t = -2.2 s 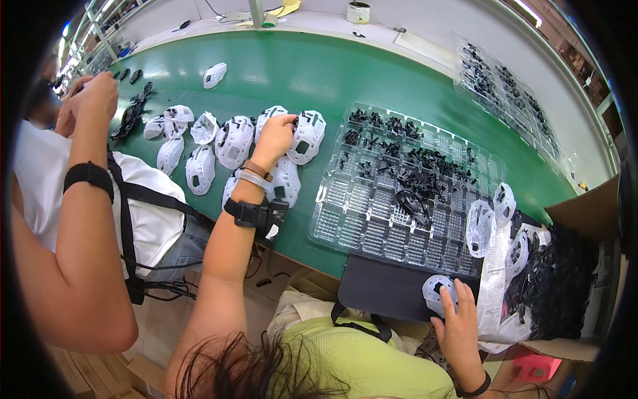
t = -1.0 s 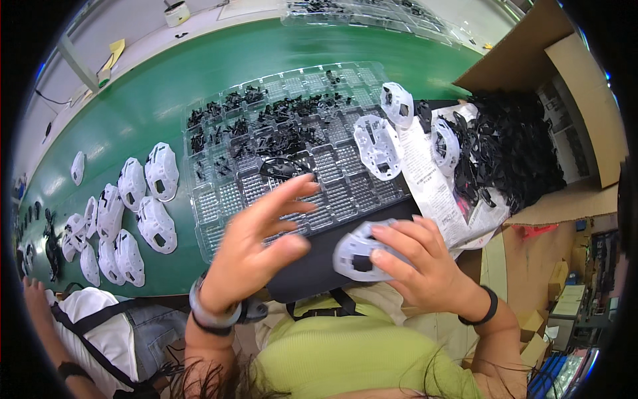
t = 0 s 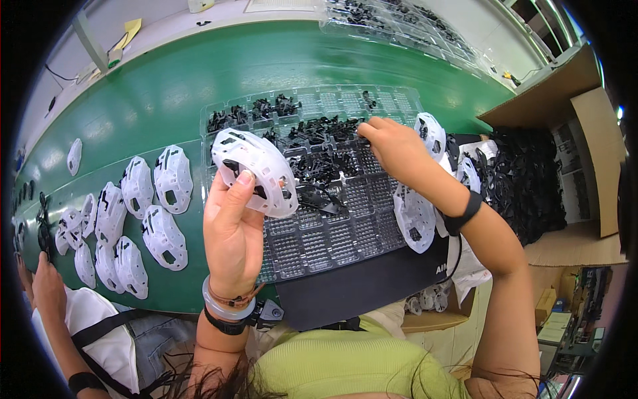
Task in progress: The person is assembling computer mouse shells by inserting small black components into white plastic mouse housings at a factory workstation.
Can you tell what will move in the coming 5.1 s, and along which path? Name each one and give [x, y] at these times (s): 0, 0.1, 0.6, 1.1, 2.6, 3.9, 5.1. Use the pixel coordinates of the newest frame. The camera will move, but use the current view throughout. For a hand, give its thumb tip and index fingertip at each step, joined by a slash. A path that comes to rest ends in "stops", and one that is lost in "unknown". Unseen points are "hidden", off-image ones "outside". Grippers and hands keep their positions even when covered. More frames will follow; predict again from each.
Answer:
white mouse shell: [254, 173] [242, 175] [247, 165] [269, 166] [200, 162] [288, 210] [330, 207]
white mouse shell: [415, 217] [415, 217] [404, 224] [395, 250] stops
left hand: [242, 177]/[243, 151] [229, 179]/[231, 155] [236, 180]/[232, 156] [266, 181]/[264, 157] [182, 186]/[176, 159] [305, 234]/[296, 198] [327, 239]/[309, 185]
right hand: [373, 147]/[365, 136] [381, 158]/[372, 147] [352, 169]/[356, 158] [385, 130]/[385, 123] [297, 108]/[292, 98] [312, 197]/[320, 194] [352, 225]/[340, 209]

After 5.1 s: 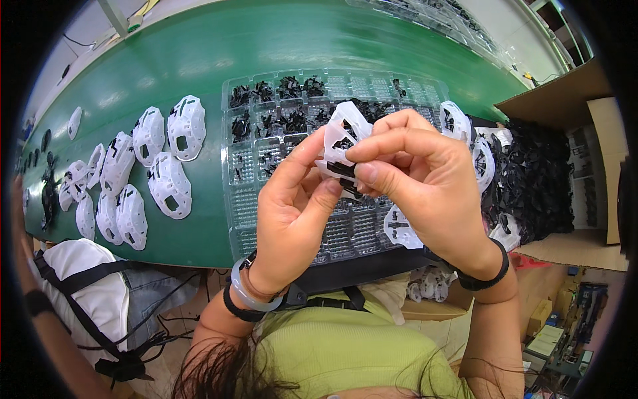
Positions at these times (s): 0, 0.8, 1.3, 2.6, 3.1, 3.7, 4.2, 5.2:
white mouse shell: [345, 148] [327, 157] [331, 152] [256, 164] [310, 169] [297, 166] [319, 171] [135, 187]
left hand: [338, 184]/[325, 127] [306, 164]/[310, 134] [310, 160]/[314, 131] [239, 184]/[243, 155] [296, 195]/[303, 169] [312, 182]/[312, 166] [335, 211]/[329, 170] [114, 202]/[114, 183]
right hand: [367, 166]/[356, 149] [342, 168]/[338, 120] [330, 169]/[340, 114] [404, 148]/[398, 135] [428, 145]/[427, 136] [322, 185]/[304, 168] [345, 185]/[337, 173] [360, 250]/[350, 192]

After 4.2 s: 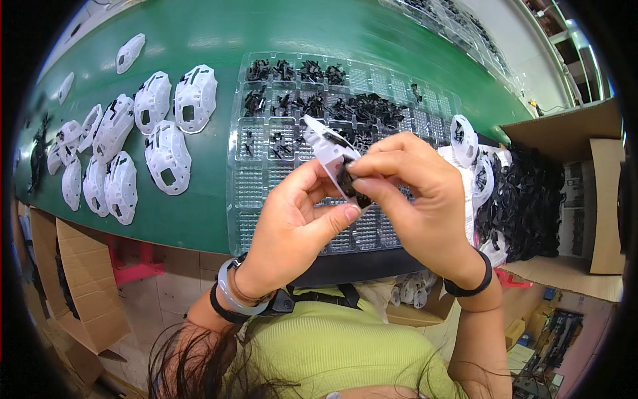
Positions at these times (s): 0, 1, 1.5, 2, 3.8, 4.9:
white mouse shell: [336, 162] [126, 154] [132, 161] stops
white mouse shell: [439, 198] [439, 198] [439, 198] [452, 196] [255, 95] [300, 105]
left hand: [355, 205]/[351, 163] [107, 166]/[110, 145] [223, 152]/[206, 105] [337, 216]/[346, 173] [240, 105]/[247, 89] [295, 118]/[289, 91]
right hand: [368, 180]/[364, 167] [367, 248]/[367, 188] [424, 235]/[455, 206] [440, 211]/[468, 201] [372, 109]/[370, 98] [375, 68]/[371, 82]

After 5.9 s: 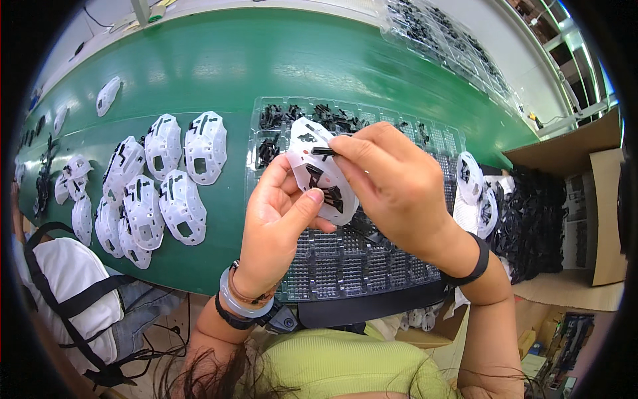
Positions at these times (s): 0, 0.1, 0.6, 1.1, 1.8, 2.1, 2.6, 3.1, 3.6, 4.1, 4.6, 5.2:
white mouse shell: [321, 171] [332, 173] [328, 166] [344, 190] [330, 174] [333, 172] [333, 178] [336, 190] [217, 207] stops
small black plastic strip: [323, 152] [326, 151] hidden hidden [305, 158] [320, 169] [312, 167] [313, 170] hidden hidden hidden hidden
left hand: [318, 189]/[315, 153] [326, 194]/[323, 152] [304, 178]/[322, 164] [323, 195]/[330, 185] [317, 189]/[323, 168] [332, 197]/[332, 166] [330, 194]/[329, 163] [323, 205]/[319, 162] [202, 190]/[217, 155] [261, 223]/[273, 191] [366, 203]/[373, 189] [377, 226]/[371, 179]
right hand: [349, 166]/[345, 144] [355, 175]/[350, 143] [345, 202]/[326, 160] [335, 210]/[362, 157] [431, 202]/[431, 179] [364, 196]/[377, 168] [348, 201]/[353, 157] [342, 220]/[359, 151] [375, 285]/[377, 249] [490, 212]/[506, 194] [479, 184]/[496, 169] [463, 207]/[483, 191]

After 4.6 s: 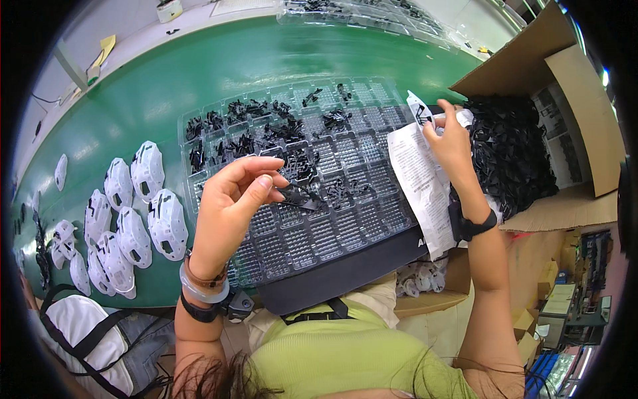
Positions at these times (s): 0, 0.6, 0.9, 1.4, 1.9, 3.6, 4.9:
white mouse shell: [421, 113] [360, 109] [184, 154] [179, 156] [173, 156] [238, 160] [219, 149]
small black plastic strip: hidden hidden hidden hidden hidden [222, 153] [186, 156]
left hand: [270, 178]/[278, 163] [275, 195]/[274, 154] [170, 166]/[177, 147] [170, 167]/[171, 151] [168, 170]/[169, 150] [246, 180]/[231, 141] [218, 168]/[209, 145]
right hand: [423, 124]/[438, 104] [382, 149]/[399, 123] [309, 133]/[304, 123] [283, 136]/[278, 131] [314, 123]/[309, 114] [259, 165]/[245, 143] [357, 122]/[353, 107]

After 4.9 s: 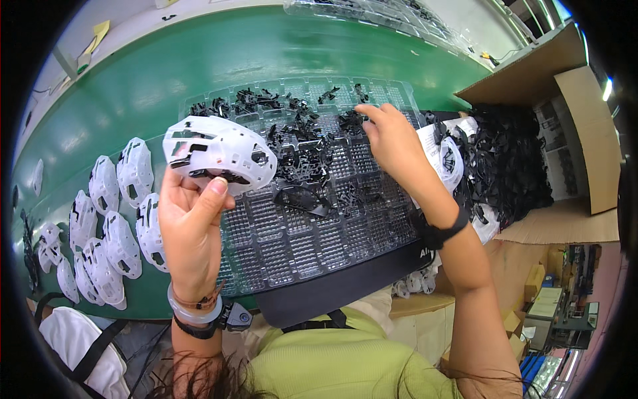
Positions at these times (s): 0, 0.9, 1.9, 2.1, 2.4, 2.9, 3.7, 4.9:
white mouse shell: [219, 154] [265, 171] [255, 170] [274, 178] [247, 166] [237, 164] [180, 163] [230, 221]
white mouse shell: [450, 164] [450, 164] [450, 164] [450, 164] [448, 157] [391, 133] [386, 132] [386, 132]
large curved black plastic piece: [302, 200] [302, 200] [302, 200] [302, 200] [302, 200] [302, 200] [275, 226] hidden
small black plastic strip: [180, 162] [250, 155] [236, 162] [237, 172] [210, 152] [200, 150] hidden hidden
left hand: [218, 177]/[207, 148] [268, 190]/[267, 162] [251, 197]/[247, 170] [253, 194]/[250, 166] [231, 181]/[222, 153] [220, 178]/[214, 151] [157, 194]/[150, 160] [211, 249]/[197, 197]
right hand: [367, 127]/[364, 110] [312, 193]/[295, 171] [265, 205]/[279, 141] [308, 238]/[335, 159] [441, 168]/[463, 156] [389, 178]/[410, 148] [291, 233]/[288, 215] [496, 163]/[517, 153]

